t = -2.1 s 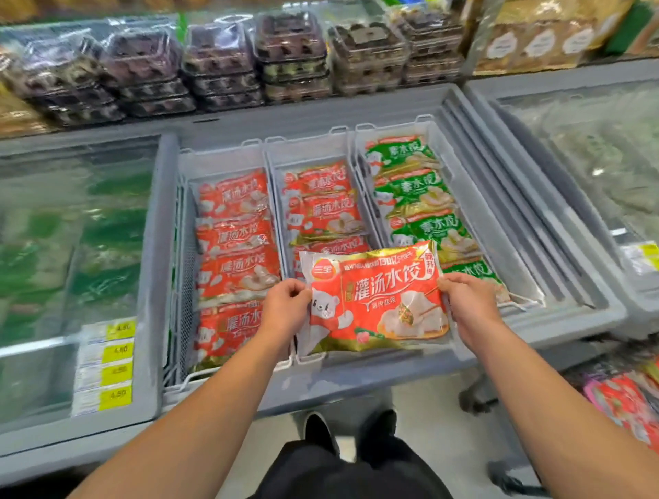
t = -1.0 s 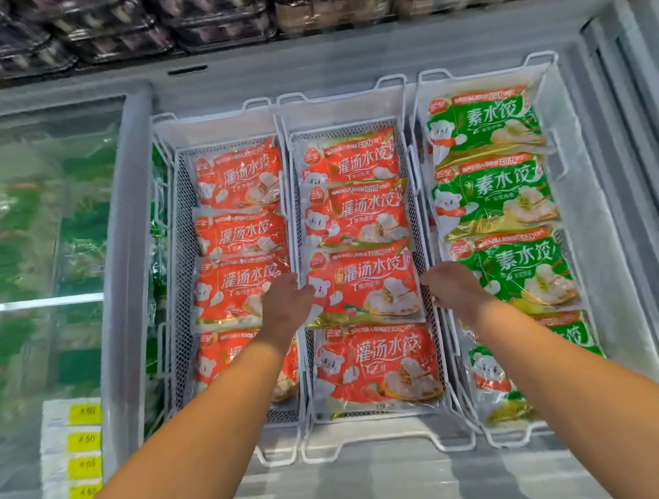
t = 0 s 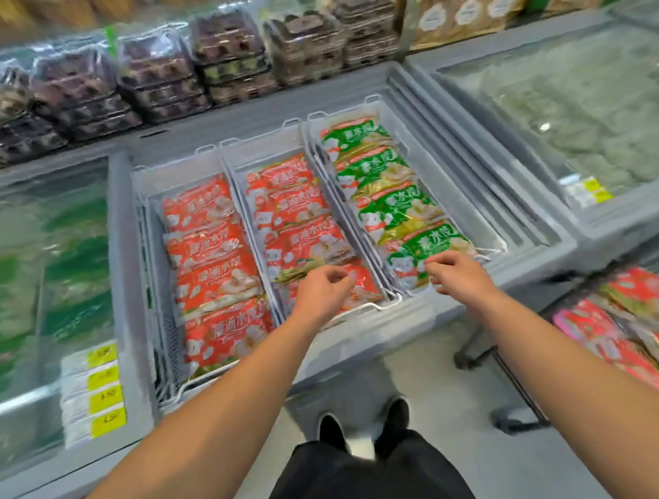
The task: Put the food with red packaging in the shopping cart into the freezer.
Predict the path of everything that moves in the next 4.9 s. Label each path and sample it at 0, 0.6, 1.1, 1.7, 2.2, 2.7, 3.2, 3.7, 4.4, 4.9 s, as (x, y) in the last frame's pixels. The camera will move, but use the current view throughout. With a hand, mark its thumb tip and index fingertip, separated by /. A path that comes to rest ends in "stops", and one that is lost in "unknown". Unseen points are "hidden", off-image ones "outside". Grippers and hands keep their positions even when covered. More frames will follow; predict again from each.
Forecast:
red dumpling bag with gold trim: hidden (646, 376) (646, 376) (646, 376) (645, 374) (606, 345) (615, 347) outside outside (434, 304)
left hand: (356, 280)/(356, 278) (655, 360)/(642, 352) outside (644, 334)/(633, 330) (611, 349)/(593, 343) (576, 313)/(576, 318) (586, 315)/(587, 315) (644, 322)/(647, 324) (587, 326)/(596, 335) (374, 323)/(380, 324)
right hand: (428, 269)/(426, 269) outside outside outside outside (640, 387)/(634, 393) (649, 389)/(643, 384) outside outside (518, 285)/(516, 298)

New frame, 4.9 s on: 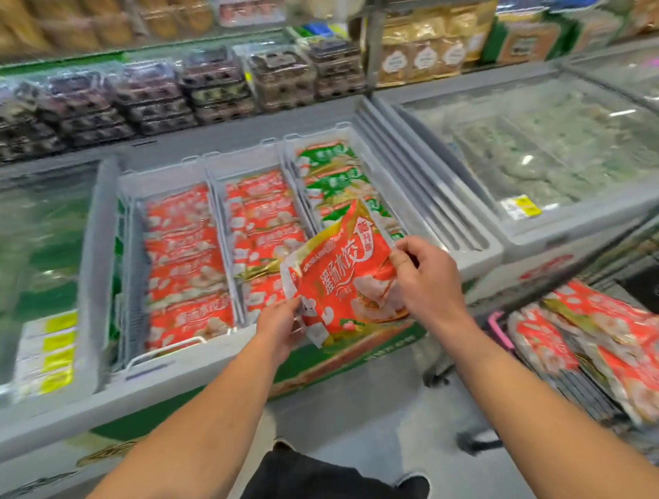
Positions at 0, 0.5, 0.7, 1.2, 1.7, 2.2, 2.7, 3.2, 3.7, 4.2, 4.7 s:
red dumpling bag with gold trim: (345, 278) (270, 287) (261, 274) (282, 291) (286, 290) (286, 293) (282, 287) stops
left hand: (301, 299)/(306, 301) (210, 289)/(210, 292) (212, 268)/(213, 280) (240, 285)/(236, 294) (237, 288)/(238, 294) (242, 305)/(237, 308) (243, 299)/(242, 303) (299, 292)/(294, 285) (497, 328)/(488, 317) (608, 346)/(592, 336) (568, 328)/(558, 324)
right hand: (395, 251)/(391, 260) (322, 263)/(320, 274) (305, 246)/(305, 254) (316, 269)/(316, 273) (321, 269)/(320, 275) (320, 263)/(319, 261) (306, 273)/(316, 262) (353, 288)/(360, 275) (578, 381)/(581, 372) outside (599, 373)/(598, 375)

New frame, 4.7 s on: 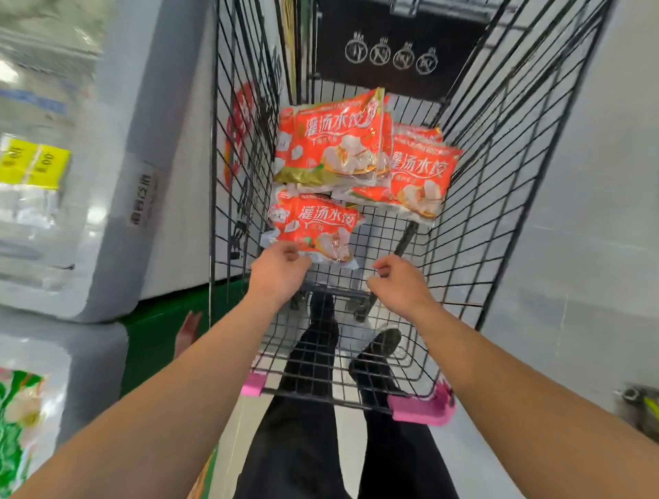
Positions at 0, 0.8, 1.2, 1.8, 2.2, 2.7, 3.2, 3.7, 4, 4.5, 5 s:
red dumpling bag with silver trim: (314, 226) (336, 232) (348, 238) (346, 247) (342, 248) (338, 248) (350, 277) outside outside outside outside
left hand: (307, 254)/(299, 247) (314, 244)/(308, 243) (307, 227)/(305, 235) (287, 241)/(290, 249) (302, 237)/(301, 243) (293, 245)/(293, 246) (264, 288)/(263, 292) outside outside outside outside
right hand: (369, 276)/(373, 263) (384, 268)/(381, 272) (386, 257)/(378, 262) (401, 263)/(394, 261) (382, 241)/(382, 248) (394, 252)/(386, 251) (438, 240)/(429, 252) (260, 482)/outside outside outside outside

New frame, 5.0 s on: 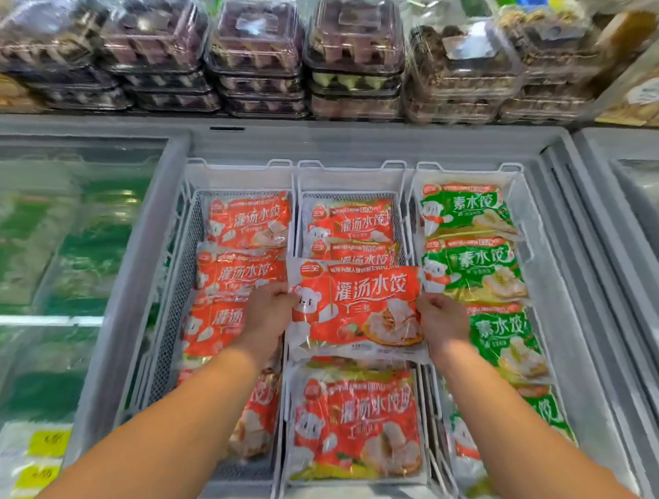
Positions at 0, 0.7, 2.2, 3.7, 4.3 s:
red dumpling bag with silver trim: (356, 308) (351, 261) (351, 271) stops
left hand: (298, 296)/(303, 295) (330, 261)/(316, 260) outside outside outside
right hand: (418, 293)/(412, 295) (381, 266)/(381, 262) outside outside outside

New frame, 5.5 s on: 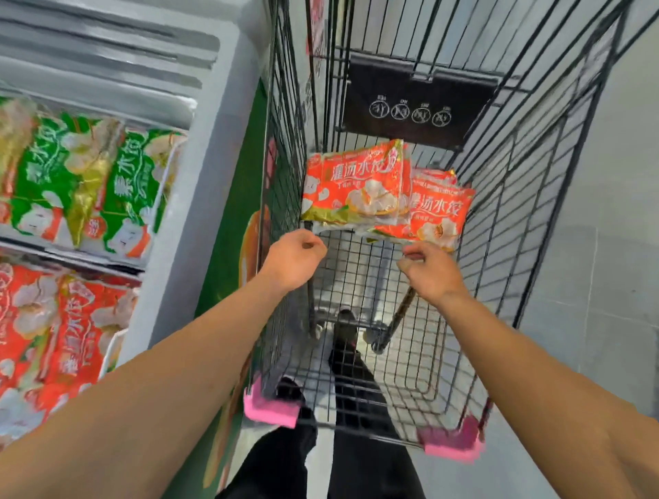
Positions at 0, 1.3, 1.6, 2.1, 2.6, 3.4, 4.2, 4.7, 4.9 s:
red dumpling bag with gold trim: (354, 185) (394, 197) (362, 190) (115, 404) outside outside (42, 498) stops
left hand: (324, 246)/(326, 249) (345, 178)/(344, 183) (279, 183)/(278, 192) outside outside outside outside outside/(72, 483) (191, 429)/(190, 402)
right hand: (401, 258)/(401, 249) (450, 194)/(446, 195) (437, 184)/(431, 186) (169, 374)/(159, 389) outside outside outside (198, 450)/(196, 438) (325, 384)/(325, 376)

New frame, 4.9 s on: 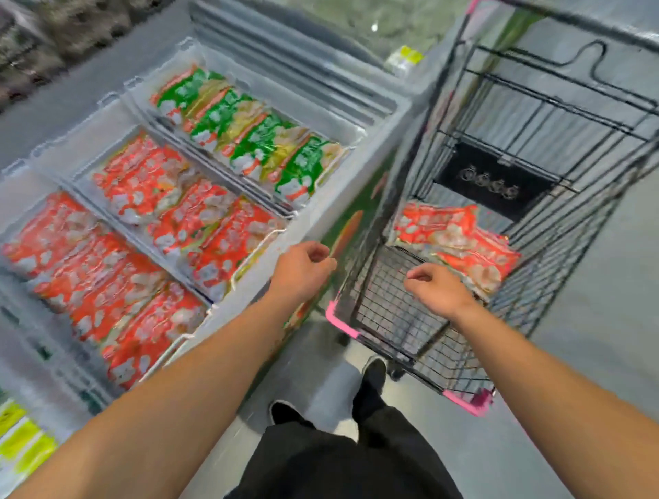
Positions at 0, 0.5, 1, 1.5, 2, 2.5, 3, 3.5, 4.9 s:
red dumpling bag with silver trim: (435, 225) (435, 225) (435, 225) (428, 235) (444, 275) (422, 294) (402, 288) (402, 298) (256, 284)
left hand: (340, 262)/(336, 257) (434, 236)/(428, 234) (426, 233)/(424, 234) (412, 230)/(406, 228) (413, 242)/(412, 245) (402, 255)/(403, 258) (388, 252)/(389, 258) (389, 254)/(388, 260) (142, 341)/(142, 347)
right hand: (408, 282)/(407, 281) (479, 269)/(477, 270) (458, 262)/(459, 263) (466, 234)/(460, 238) (481, 277)/(476, 280) (468, 290)/(466, 289) (445, 294)/(445, 299) (436, 307)/(432, 314) (293, 260)/(289, 267)

